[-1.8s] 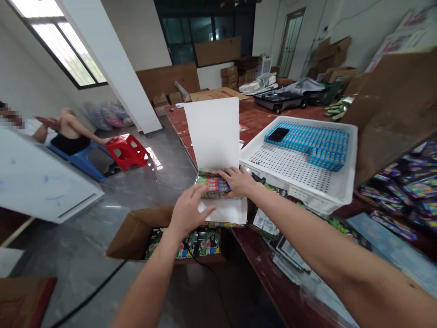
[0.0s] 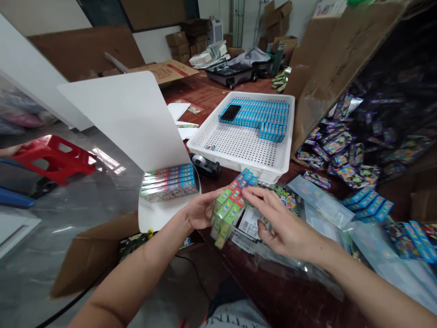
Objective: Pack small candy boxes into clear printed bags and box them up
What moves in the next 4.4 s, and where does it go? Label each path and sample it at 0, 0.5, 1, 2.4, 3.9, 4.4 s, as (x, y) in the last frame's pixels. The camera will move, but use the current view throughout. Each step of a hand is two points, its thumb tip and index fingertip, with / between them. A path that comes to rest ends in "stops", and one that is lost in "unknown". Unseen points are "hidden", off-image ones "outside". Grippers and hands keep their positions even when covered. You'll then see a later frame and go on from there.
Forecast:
stack of filled candy bags: (232, 206) (196, 203) (168, 190) (179, 199) (172, 193) (178, 200)
left hand: (226, 194)/(236, 190) (153, 202)/(166, 197) (168, 211)/(155, 192) (173, 220)/(157, 214) unknown
right hand: (256, 223)/(241, 194) (203, 218)/(195, 188) (164, 208)/(156, 195) (188, 207)/(176, 195) (187, 206)/(189, 177) (292, 206)/(302, 188)

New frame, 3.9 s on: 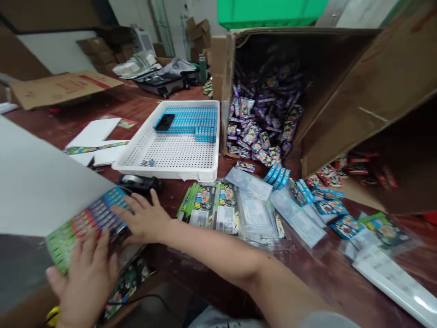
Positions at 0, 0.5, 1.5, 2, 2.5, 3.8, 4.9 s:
stack of filled candy bags: (96, 233) (111, 235) stops
clear printed bag: hidden hidden hidden hidden (229, 213) (290, 257) (282, 219)
right hand: (118, 242)/(114, 207) (225, 200)/(231, 181) (251, 251)/(246, 228) (186, 272)/(198, 228) (209, 263)/(211, 236) (331, 239)/(326, 240) (278, 183)/(285, 160)

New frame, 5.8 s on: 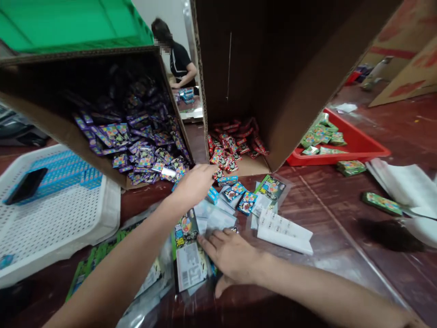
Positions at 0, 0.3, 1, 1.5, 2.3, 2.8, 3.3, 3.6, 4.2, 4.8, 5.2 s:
clear printed bag: (189, 251) (189, 251) (189, 251) (189, 251) (193, 251) (173, 293) (192, 304) (202, 302) (215, 298) (217, 296) (220, 293)
blue candy box: hidden (219, 254) (219, 254) (219, 254) (219, 254) (229, 258) (226, 299) (231, 289) hidden hidden hidden
purple candy box: (208, 223) (238, 238) (238, 238) (242, 242) (242, 254) (243, 258) (244, 276) (245, 287) (243, 284) hidden hidden
red candy box: hidden hidden (250, 209) (263, 253) (264, 259) (264, 259) (264, 259) (264, 259) (262, 265) (252, 296) (253, 280)
green candy box: hidden hidden (317, 151) (299, 272) (291, 283) (278, 288) stops
left hand: (210, 182)/(218, 170) (226, 162)/(231, 157) (243, 217)/(250, 200) (255, 253)/(257, 225) (160, 278)/(198, 245) (177, 317)/(189, 262) outside/(203, 279) (208, 325)/(212, 276) (222, 320)/(223, 273) (227, 319)/(227, 272) (232, 316)/(227, 269)
right hand: (211, 297)/(199, 238) (296, 163)/(298, 161) (315, 151)/(322, 145) (289, 287)/(292, 234) (272, 290)/(266, 232) (230, 279)/(222, 240) outside/(213, 270) (256, 316)/(239, 264) (266, 292)/(255, 247) (255, 321)/(239, 273) (257, 297)/(249, 257)

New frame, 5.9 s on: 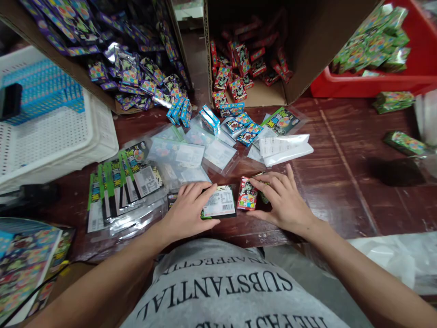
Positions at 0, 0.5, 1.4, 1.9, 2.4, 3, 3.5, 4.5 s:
clear printed bag: (210, 202) (214, 204) (218, 197) (236, 199) (229, 202) (231, 203) (234, 202) (250, 201)
red candy box: (247, 194) (242, 204) (246, 194) hidden hidden hidden hidden hidden
green candy box: (264, 194) (264, 194) (257, 194) (245, 161) hidden hidden hidden hidden
left hand: (214, 218)/(219, 187) (218, 219)/(225, 190) (223, 211)/(228, 178) (239, 184)/(227, 157) (230, 180)/(225, 169) (230, 170)/(230, 171) (235, 175)/(233, 174) (260, 173)/(261, 173)
right hand: (249, 213)/(248, 181) (254, 222)/(254, 177) (260, 213)/(246, 182) (253, 174)/(251, 156) (249, 178)/(253, 163) (246, 176)/(242, 173) (257, 176)/(248, 176) (300, 155)/(287, 128)

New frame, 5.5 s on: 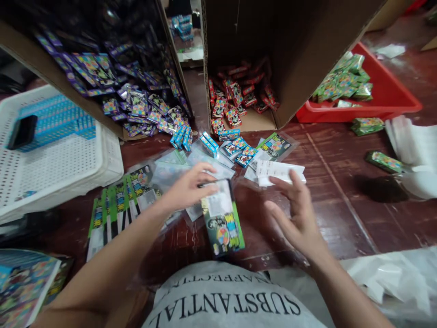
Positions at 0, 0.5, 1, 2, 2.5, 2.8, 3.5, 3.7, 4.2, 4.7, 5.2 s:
clear printed bag: (223, 219) (225, 229) (222, 236) (221, 240) (217, 246) (207, 251) outside outside outside outside outside
clear printed bag: hidden hidden hidden hidden hidden hidden hidden hidden (143, 203) (150, 199) (132, 215)
left hand: (220, 191)/(217, 177) (215, 220)/(212, 209) (214, 205)/(213, 203) (219, 211)/(218, 208) (219, 210)/(220, 208) (208, 217)/(210, 211) outside (23, 315)/(32, 304) outside/(27, 314) (9, 326)/(35, 306) (123, 221)/(134, 194)
right hand: (266, 207)/(289, 172) (242, 204)/(260, 173) (235, 206)/(245, 182) (244, 204)/(242, 191) (227, 210)/(226, 204) unknown

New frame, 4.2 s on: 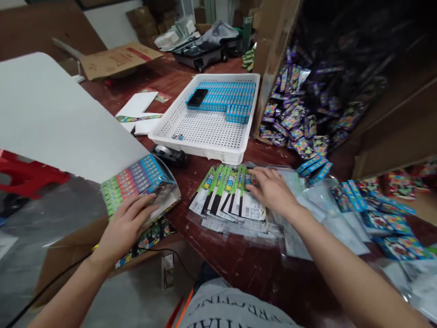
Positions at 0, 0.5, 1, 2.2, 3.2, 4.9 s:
clear printed bag: (147, 200) (150, 204) (155, 208) (155, 208) hidden hidden
clear printed bag: (254, 196) (250, 193) (272, 210) (306, 247) (317, 251) (317, 251)
left hand: (146, 215)/(161, 208) (156, 208)/(166, 207) (280, 215)/(280, 192) (307, 223)/(297, 209) (305, 151)/(317, 148) outside
right hand: (249, 185)/(248, 172) (253, 182)/(251, 169) (282, 183)/(283, 185) (342, 247)/(323, 241) (357, 203)/(340, 172) unknown

